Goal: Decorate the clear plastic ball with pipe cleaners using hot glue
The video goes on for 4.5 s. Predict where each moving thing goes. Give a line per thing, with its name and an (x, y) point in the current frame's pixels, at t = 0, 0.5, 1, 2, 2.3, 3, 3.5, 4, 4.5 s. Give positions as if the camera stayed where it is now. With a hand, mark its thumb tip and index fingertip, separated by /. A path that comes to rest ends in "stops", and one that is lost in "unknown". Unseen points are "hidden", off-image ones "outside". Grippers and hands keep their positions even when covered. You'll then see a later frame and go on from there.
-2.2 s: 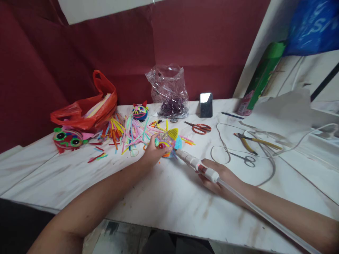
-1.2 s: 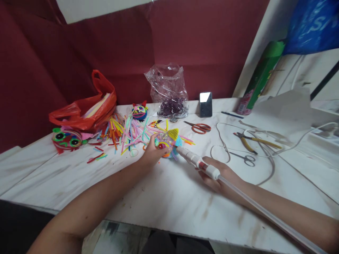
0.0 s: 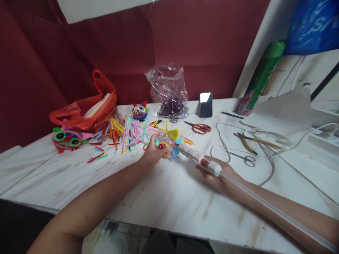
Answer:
white hot glue gun: (200, 159) (199, 162) (200, 160) (201, 158) (201, 157) (202, 158) (199, 163) (197, 164) (196, 165)

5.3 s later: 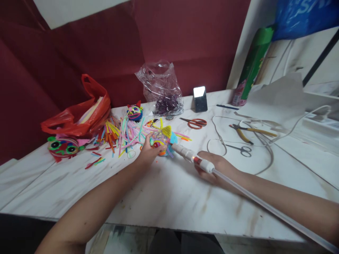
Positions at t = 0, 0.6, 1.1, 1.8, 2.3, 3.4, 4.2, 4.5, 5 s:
white hot glue gun: (193, 158) (204, 141) (211, 143) (211, 147) stops
left hand: (166, 146)/(154, 133) (165, 145)/(154, 133) (159, 142)/(150, 132) (163, 147)/(153, 136) (166, 150)/(154, 135) (167, 151)/(157, 137) (169, 153)/(158, 136) (167, 150)/(157, 136) (167, 150)/(156, 136)
right hand: (198, 168)/(199, 171) (208, 152)/(207, 153) (217, 147)/(214, 144) (167, 155)/(163, 153) (170, 153)/(168, 154) (171, 154)/(166, 155) (171, 150)/(171, 152) (172, 150)/(174, 146) (172, 151)/(174, 150)

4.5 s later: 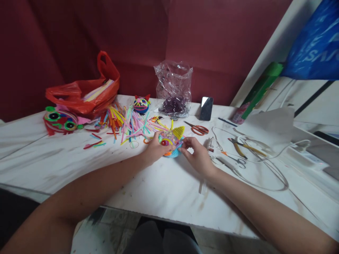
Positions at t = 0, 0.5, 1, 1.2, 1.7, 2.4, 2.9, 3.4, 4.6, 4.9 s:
right hand: (180, 148)/(183, 144) (180, 148)/(183, 148) (181, 150)/(175, 146) (181, 151)/(173, 146) (181, 149)/(175, 147) (180, 145)/(180, 144) (181, 145)/(181, 144) (180, 146)/(179, 146) (182, 149)/(176, 141) (182, 149)/(177, 141)

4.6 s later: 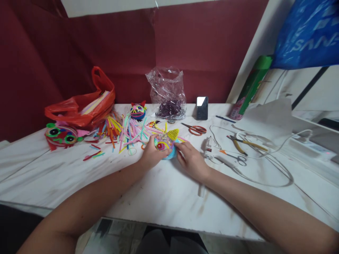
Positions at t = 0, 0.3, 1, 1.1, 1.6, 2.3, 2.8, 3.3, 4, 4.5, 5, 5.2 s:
clear ball decorated with pipe cleaners and yellow ears: (166, 146) (165, 145) (165, 145) (165, 146) (166, 144) (168, 147) (169, 145) (175, 139) (173, 141) (172, 144) (168, 147) (166, 146)
left hand: (170, 150)/(159, 135) (169, 149)/(158, 135) (170, 150)/(159, 135) (170, 149)/(159, 135) (168, 147)/(159, 135) (168, 145)/(160, 137) (167, 144)/(159, 135) (169, 149)/(160, 135) (167, 147)/(161, 134) (157, 136)/(157, 138) (169, 150)/(160, 135) (165, 145)/(159, 134)
right hand: (178, 152)/(171, 145) (178, 153)/(172, 145) (176, 154)/(169, 147) (178, 152)/(172, 145) (178, 146)/(180, 140) (176, 147)/(177, 142) (172, 150)/(176, 138) (177, 147)/(180, 133) (178, 152)/(178, 133) (179, 156)/(176, 136) (170, 160)/(172, 141) (175, 155)/(174, 142)

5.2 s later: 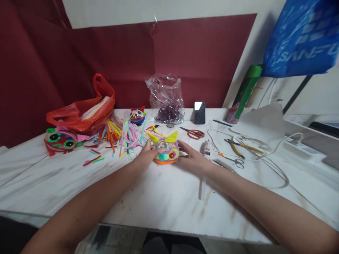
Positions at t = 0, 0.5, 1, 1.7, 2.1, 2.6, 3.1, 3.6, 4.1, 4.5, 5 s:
left hand: (165, 149)/(159, 139) (158, 147)/(158, 137) (158, 147)/(158, 137) (158, 147)/(159, 138) (159, 149)/(159, 139) (159, 146)/(156, 140) (166, 152)/(158, 137) (166, 153)/(159, 136) (168, 155)/(160, 136) (163, 148)/(158, 136) (166, 154)/(159, 136)
right hand: (175, 159)/(174, 146) (185, 148)/(181, 147) (180, 157)/(171, 154) (180, 153)/(173, 150) (179, 156)/(170, 151) (180, 155)/(171, 152) (179, 157)/(168, 152) (180, 156)/(170, 150) (178, 158)/(166, 152) (180, 155)/(168, 149) (179, 157)/(167, 149)

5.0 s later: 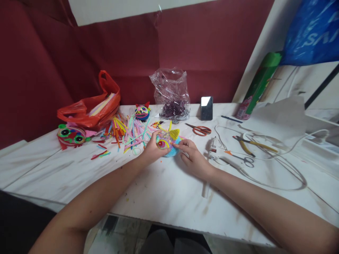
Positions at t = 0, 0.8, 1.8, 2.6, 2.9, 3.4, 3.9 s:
right hand: (182, 154)/(170, 145) (180, 157)/(169, 147) (181, 153)/(175, 147) (182, 149)/(180, 151) (183, 148)/(186, 152) (183, 148)/(180, 148) (181, 151)/(176, 147)

